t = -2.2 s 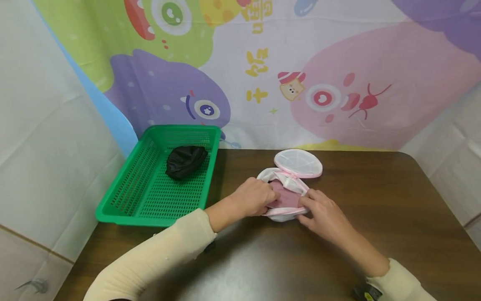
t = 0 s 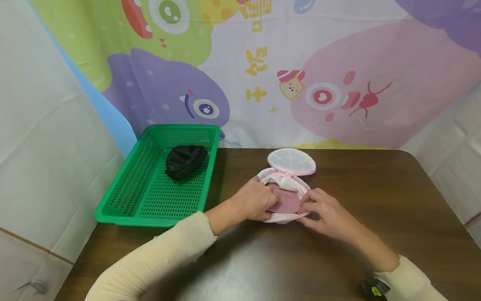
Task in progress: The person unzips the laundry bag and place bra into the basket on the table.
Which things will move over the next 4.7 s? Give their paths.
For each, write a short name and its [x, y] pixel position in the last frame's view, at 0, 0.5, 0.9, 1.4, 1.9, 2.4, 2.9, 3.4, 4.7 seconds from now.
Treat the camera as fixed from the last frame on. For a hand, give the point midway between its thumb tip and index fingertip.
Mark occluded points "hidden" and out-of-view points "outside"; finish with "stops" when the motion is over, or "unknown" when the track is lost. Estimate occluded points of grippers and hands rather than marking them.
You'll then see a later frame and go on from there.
pink bra with black trim: [286, 201] [287, 198] [288, 196] [289, 196] [289, 198] [287, 199] [289, 199] [289, 197] [288, 191]
left hand: [267, 204] [269, 199] [271, 195] [273, 195] [271, 201] [273, 202] [270, 193] [270, 196] [270, 187]

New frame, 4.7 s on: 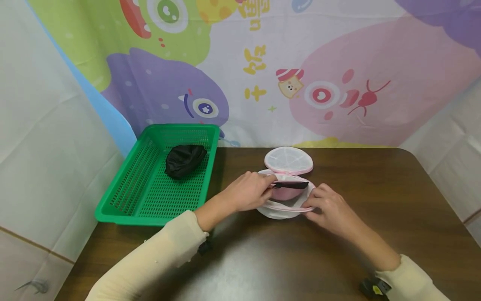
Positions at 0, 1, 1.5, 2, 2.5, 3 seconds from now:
pink bra with black trim: [287, 190] [286, 176] [284, 166] [282, 159] [273, 160] [256, 156]
left hand: [270, 186] [267, 172] [267, 164] [265, 158] [257, 159] [242, 156]

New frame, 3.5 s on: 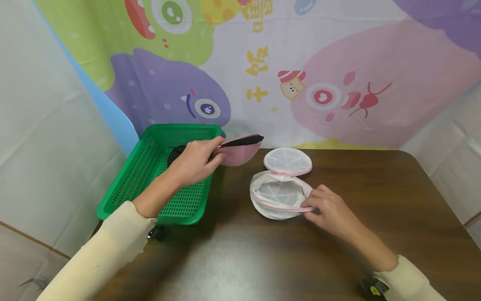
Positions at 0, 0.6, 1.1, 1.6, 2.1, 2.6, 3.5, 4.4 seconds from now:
pink bra with black trim: [238, 150] [210, 147] [200, 139] [198, 137] [194, 133] [188, 134] [187, 149] [185, 154]
left hand: [224, 152] [201, 146] [191, 141] [190, 138] [183, 136] [177, 142] [176, 159] [185, 165]

